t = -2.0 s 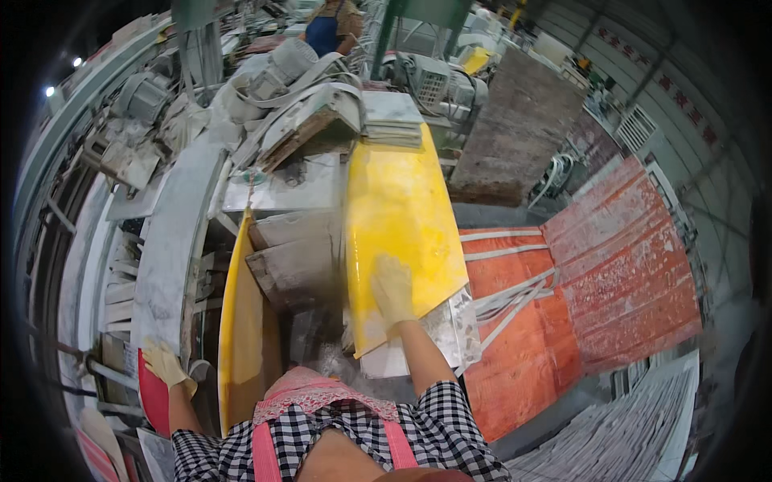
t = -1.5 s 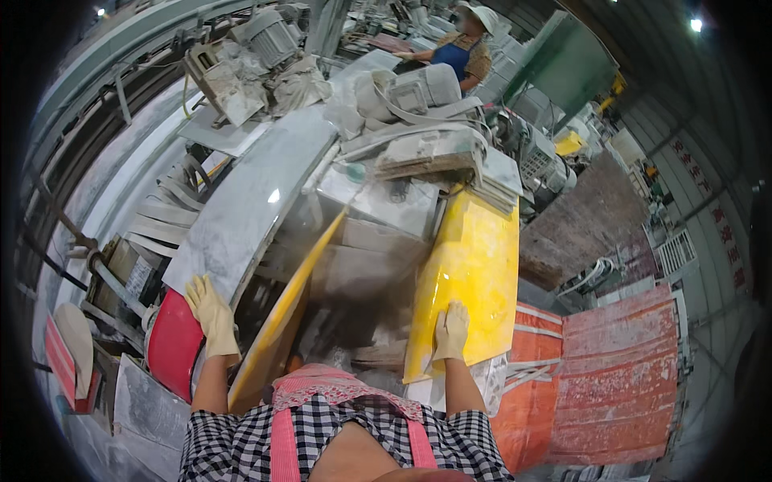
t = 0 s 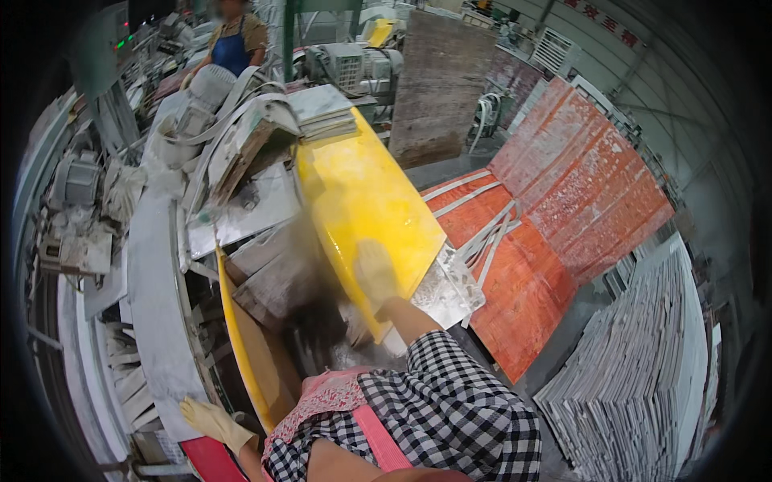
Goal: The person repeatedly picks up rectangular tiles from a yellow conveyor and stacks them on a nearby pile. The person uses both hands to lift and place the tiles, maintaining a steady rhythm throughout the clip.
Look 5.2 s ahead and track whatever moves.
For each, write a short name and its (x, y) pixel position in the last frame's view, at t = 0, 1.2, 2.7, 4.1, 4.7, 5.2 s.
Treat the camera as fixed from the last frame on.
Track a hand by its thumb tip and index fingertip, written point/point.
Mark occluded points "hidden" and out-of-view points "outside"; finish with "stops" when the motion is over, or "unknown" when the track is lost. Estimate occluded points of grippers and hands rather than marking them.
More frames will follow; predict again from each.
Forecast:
right hand: (357, 259)/(362, 242) (357, 259)/(360, 243) (357, 260)/(359, 243) (357, 261)/(359, 246) (426, 85)/(407, 83) (521, 88)/(541, 83)

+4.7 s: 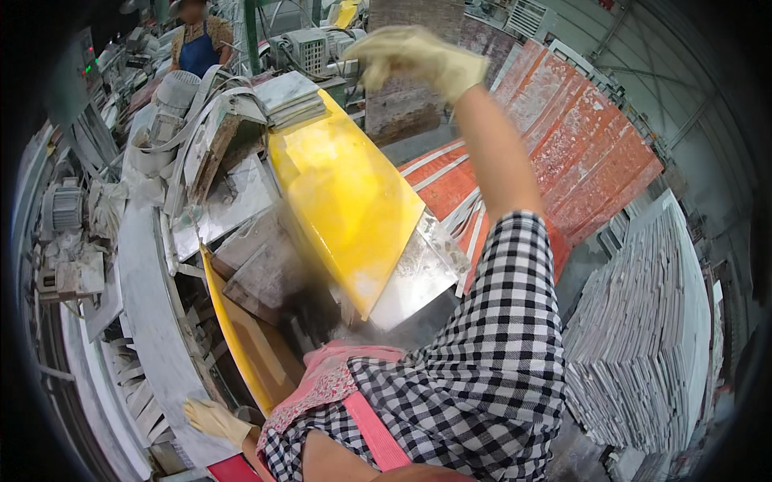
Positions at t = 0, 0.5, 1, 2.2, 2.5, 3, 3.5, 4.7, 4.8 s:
right hand: (378, 54)/(360, 55) (484, 48)/(506, 41) (312, 256)/(300, 247) (318, 278)/(328, 278) stops

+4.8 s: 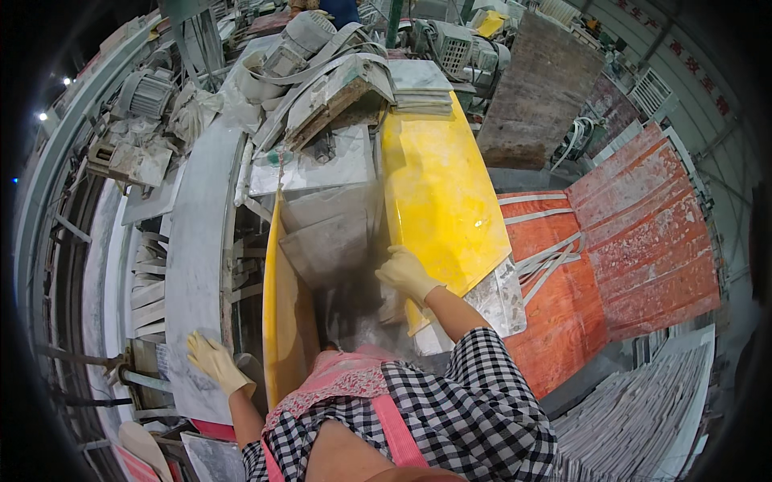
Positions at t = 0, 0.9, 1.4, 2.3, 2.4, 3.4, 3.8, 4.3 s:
square gray veined marble tile: (199, 386) (199, 386) (200, 395) (200, 410) (202, 407) (357, 285) (458, 231) (452, 230)
left hand: (207, 342)/(194, 331) (203, 355)/(188, 344) (187, 378)/(170, 375) (210, 418)/(217, 422) (209, 419)/(217, 418) (341, 309)/(349, 306) (179, 347)/(164, 343) (184, 341)/(172, 332)
right hand: (380, 272)/(388, 277) (380, 273)/(387, 278) (383, 273)/(391, 278) (386, 268)/(395, 271) (385, 268)/(394, 272) (365, 283)/(356, 266) (466, 234)/(467, 228) (456, 225)/(461, 221)

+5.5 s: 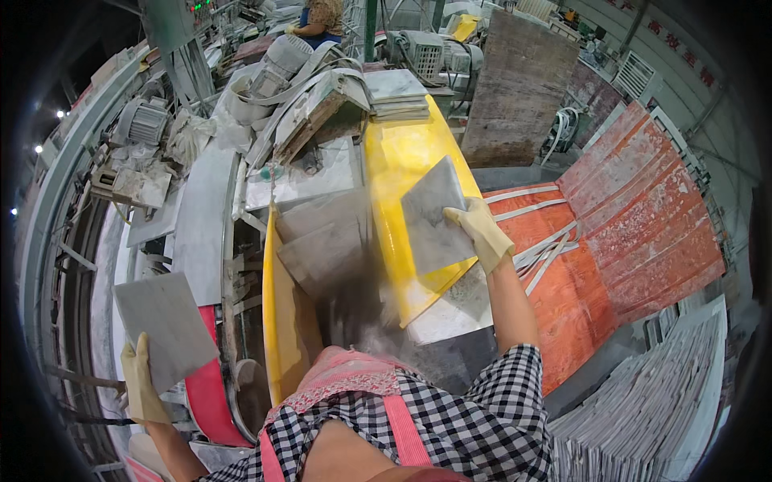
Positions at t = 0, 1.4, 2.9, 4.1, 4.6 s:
square gray veined marble tile: (437, 217) (406, 230) (394, 79) (390, 86) (396, 82)
square gray marble tile: (166, 328) (402, 217) (399, 72) (394, 81) hidden
left hand: (144, 335)/(149, 333) (358, 224)/(376, 229) (390, 84)/(388, 83) (383, 100)/(379, 104) (403, 78)/(397, 76)
right hand: (443, 211)/(441, 210) (443, 238)/(443, 228) (444, 227)/(456, 213) stops

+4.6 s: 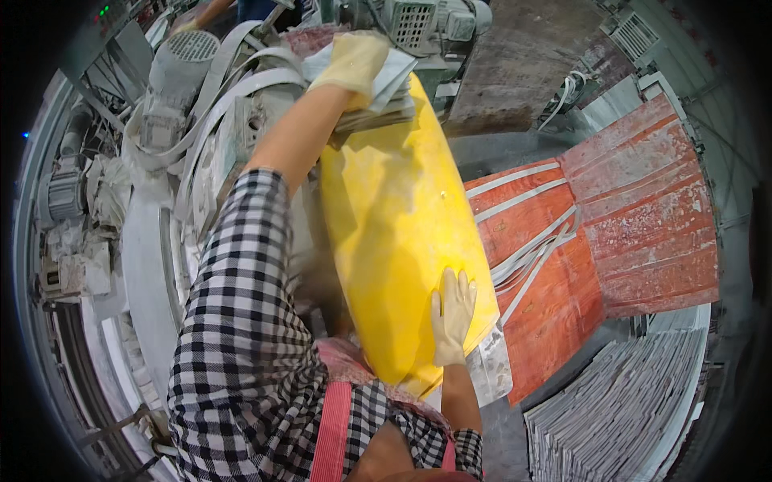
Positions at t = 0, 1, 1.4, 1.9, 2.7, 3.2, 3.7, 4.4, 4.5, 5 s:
left hand: (373, 64)/(363, 60) (368, 96)/(377, 81) (367, 93)/(367, 78) (373, 95)/(371, 80) (356, 93)/(355, 82) (383, 88)/(382, 77) (298, 365)/(298, 361) (220, 434)/(196, 430) (211, 427)/(188, 424) (216, 415)/(197, 410)
right hand: (437, 294)/(451, 272) (438, 294)/(452, 272) (438, 293)/(452, 271) (439, 293)/(452, 271) (439, 292)/(452, 271) (440, 291)/(452, 269) (440, 281)/(449, 259) (360, 329)/(357, 304) (361, 319)/(361, 291) (373, 322)/(367, 295)

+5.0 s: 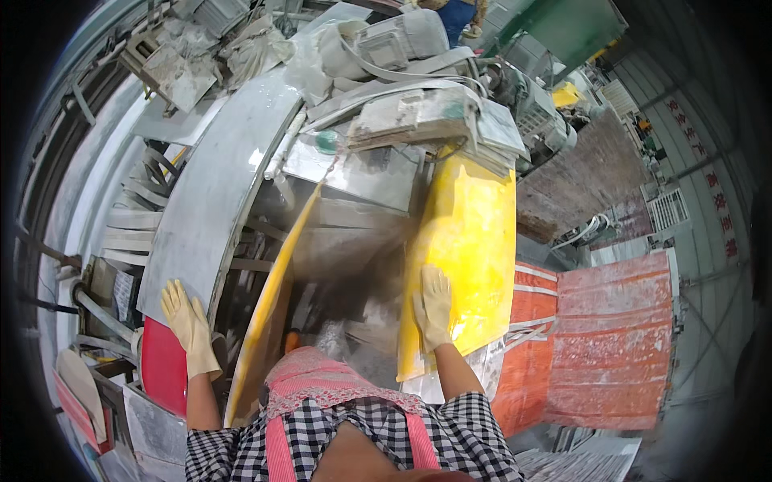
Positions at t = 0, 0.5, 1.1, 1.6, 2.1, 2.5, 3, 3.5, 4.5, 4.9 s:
left hand: (192, 298)/(176, 280) (199, 308)/(187, 286) (198, 300)/(187, 279) (190, 283)/(180, 267) stops
right hand: (416, 292)/(426, 267) (422, 301)/(423, 282) (418, 293)/(420, 278) (408, 282)/(410, 277) stops

